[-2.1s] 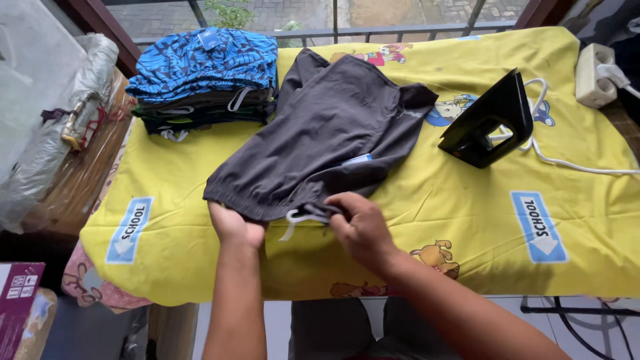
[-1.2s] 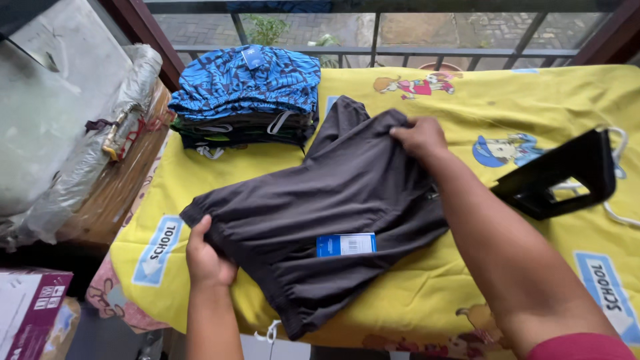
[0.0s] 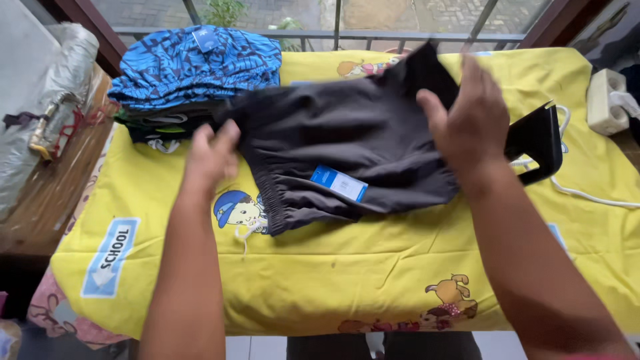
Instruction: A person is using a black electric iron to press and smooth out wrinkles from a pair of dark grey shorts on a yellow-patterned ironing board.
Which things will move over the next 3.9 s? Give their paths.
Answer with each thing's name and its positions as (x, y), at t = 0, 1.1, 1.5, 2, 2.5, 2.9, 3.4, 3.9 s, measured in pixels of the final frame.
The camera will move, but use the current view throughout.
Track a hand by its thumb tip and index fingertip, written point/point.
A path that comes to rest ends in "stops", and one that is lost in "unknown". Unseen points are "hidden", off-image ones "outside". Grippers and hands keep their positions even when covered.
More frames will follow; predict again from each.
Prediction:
dark grey shorts: (345, 145) (313, 195) (327, 193) (305, 174) (304, 170) (303, 173) (346, 190) (322, 200)
left hand: (232, 123)/(209, 126) (203, 196)/(182, 192) (220, 145)/(205, 145) (183, 125)/(170, 139) (332, 219)/(316, 184) (296, 244)/(292, 211) (295, 263)/(306, 238) (423, 159)/(424, 142)
right hand: (424, 93)/(465, 54) (402, 178)/(422, 173) (392, 126)/(398, 104) (370, 96)/(388, 83) (397, 148)/(427, 127) (393, 147)/(397, 144) (438, 210)/(459, 208) (448, 232)/(450, 214)

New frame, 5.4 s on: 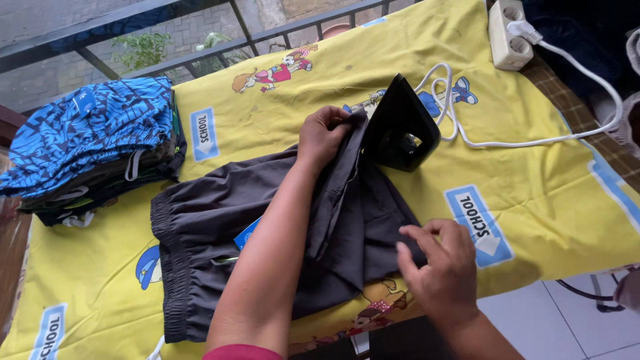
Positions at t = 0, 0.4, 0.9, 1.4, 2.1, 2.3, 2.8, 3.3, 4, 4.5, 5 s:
dark grey shorts: (300, 240) (301, 235) (313, 232) (305, 234) (308, 229) (309, 222) (311, 219) (297, 222) (304, 191) (301, 186) (300, 207)
black electric iron: (400, 127) (400, 127) (400, 127) (400, 127) (400, 127) (408, 123) (488, 92) (478, 94) stops
left hand: (350, 126)/(350, 119) (345, 129)/(344, 117) (342, 129)/(347, 107) (344, 120)/(336, 97) (328, 120)/(325, 92) (264, 135)/(265, 116) (194, 177)/(193, 175) (165, 187)/(158, 204) (180, 220)/(175, 258) (188, 264)/(177, 252) (244, 251)/(233, 218)
right hand: (404, 243)/(404, 230) (357, 244)/(355, 246) (407, 225)/(426, 198) (395, 235)/(427, 203) (409, 175)/(448, 149) (410, 145)/(424, 129) (487, 103)/(506, 106) (375, 126)/(411, 149) (381, 155)/(412, 124) (405, 172)/(411, 162) (374, 186)/(381, 152)

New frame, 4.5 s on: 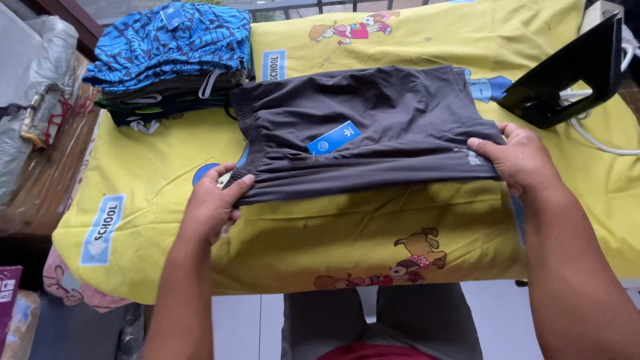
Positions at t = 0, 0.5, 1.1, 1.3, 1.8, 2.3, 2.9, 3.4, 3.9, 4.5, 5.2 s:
dark grey shorts: (362, 135) (361, 151) (361, 153) (356, 161) (357, 164) (355, 155) stops
black electric iron: (567, 75) (567, 75) (567, 75) (567, 75) (567, 75) (567, 75) (567, 75) (567, 75) (493, 120) (461, 152) (455, 114)
left hand: (251, 176)/(238, 167) (306, 175)/(304, 142) (330, 95)/(328, 93) (311, 102)/(310, 96) (307, 90)/(306, 83) (373, 137)/(353, 100) (387, 158)/(380, 128) (432, 195)/(425, 154) (396, 194)/(367, 145) (391, 204)/(361, 150) (424, 180)/(405, 131)
right hand: (468, 140)/(475, 134) (436, 147)/(453, 114) (403, 107)/(405, 94) (422, 93)/(423, 77) (440, 90)/(451, 70) (398, 103)/(421, 81) (418, 163)/(438, 127) (569, 108)/(617, 111) (480, 99)/(509, 98) (448, 122)/(482, 115) (442, 88)/(469, 81)

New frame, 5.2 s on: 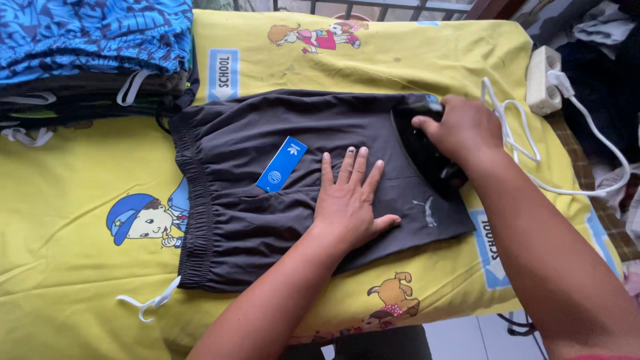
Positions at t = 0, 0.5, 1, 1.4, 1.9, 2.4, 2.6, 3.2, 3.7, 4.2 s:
dark grey shorts: (315, 188) (315, 188) (315, 188) (315, 188) (321, 180) (301, 187) (299, 185) (286, 191) (291, 193) (275, 193)
black electric iron: (428, 148) (406, 144) (368, 124) (362, 121) (359, 119) (297, 116) (308, 114) (266, 110) (262, 131) (232, 124)
left hand: (401, 223)/(379, 164) (401, 223)/(363, 143) (394, 220)/(351, 155) (224, 128)/(217, 112) (216, 113)/(202, 108) (208, 112)/(184, 100) (192, 134)/(162, 126) (176, 123)/(177, 125) (173, 123)/(157, 117) (164, 121)/(163, 126)
right hand: (417, 121)/(442, 115) (397, 139)/(412, 126) (343, 113)/(363, 100) (343, 105)/(366, 95) (341, 107)/(361, 93) (279, 103)/(296, 87) (291, 102)/(303, 90) (245, 99)/(264, 82) (265, 137)/(262, 111) (234, 129)/(241, 107)

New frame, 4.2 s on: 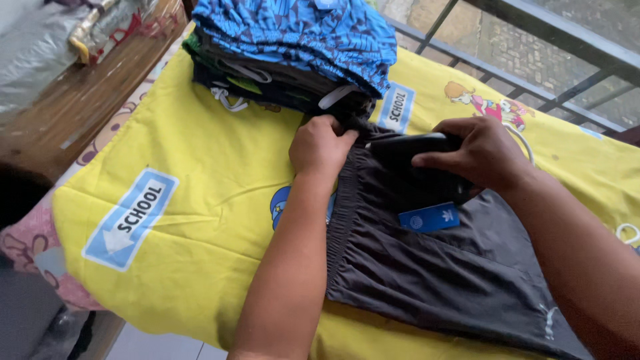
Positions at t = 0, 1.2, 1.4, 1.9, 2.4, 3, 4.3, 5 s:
dark grey shorts: (435, 245) (466, 251) stops
black electric iron: (420, 165) (499, 189) (517, 201) (573, 226) (549, 290) (518, 309) (415, 288) (382, 300)
left hand: (352, 133)/(342, 135) (414, 215)/(413, 168) (414, 215)/(411, 168) (418, 214)/(413, 167) (416, 213)/(411, 167) (425, 245)/(430, 189) (355, 267)/(331, 201) (280, 244)/(289, 192)
right hand: (419, 169)/(431, 152) (480, 174)/(497, 169) (502, 180)/(521, 178) (565, 197)/(592, 207) (538, 247)/(569, 259) (507, 304)/(524, 292) (400, 282)/(421, 265) (375, 316)/(398, 292)

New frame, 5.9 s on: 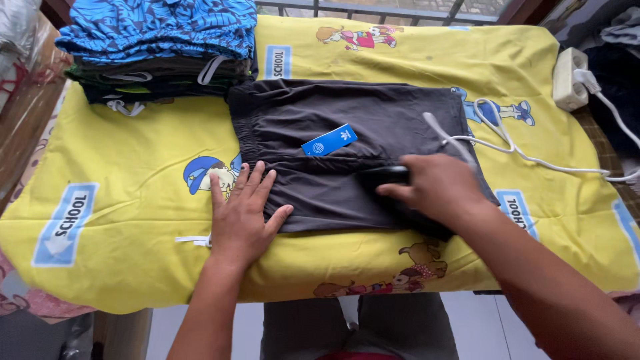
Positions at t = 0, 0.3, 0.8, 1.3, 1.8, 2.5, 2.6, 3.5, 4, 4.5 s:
black electric iron: (402, 195) (399, 178) (428, 153) (460, 143) (429, 130) (308, 185) (290, 172) (452, 176) (467, 135) (511, 164)
left hand: (293, 207)/(274, 173) (326, 187)/(308, 149) (341, 198)/(304, 156) (341, 195)/(304, 154) (341, 194)/(303, 153) (246, 189)/(205, 164) (249, 185)/(209, 162) (336, 197)/(307, 159) (338, 196)/(324, 165) (417, 195)/(417, 191)
right hand: (385, 191)/(408, 180) (385, 164)/(407, 154) (411, 128)/(437, 121) (441, 119)/(473, 122) (411, 101)/(438, 109) (288, 177)/(307, 162) (264, 162)/(285, 147) (440, 162)/(460, 151) (460, 105)/(480, 106) (505, 138)/(516, 139)

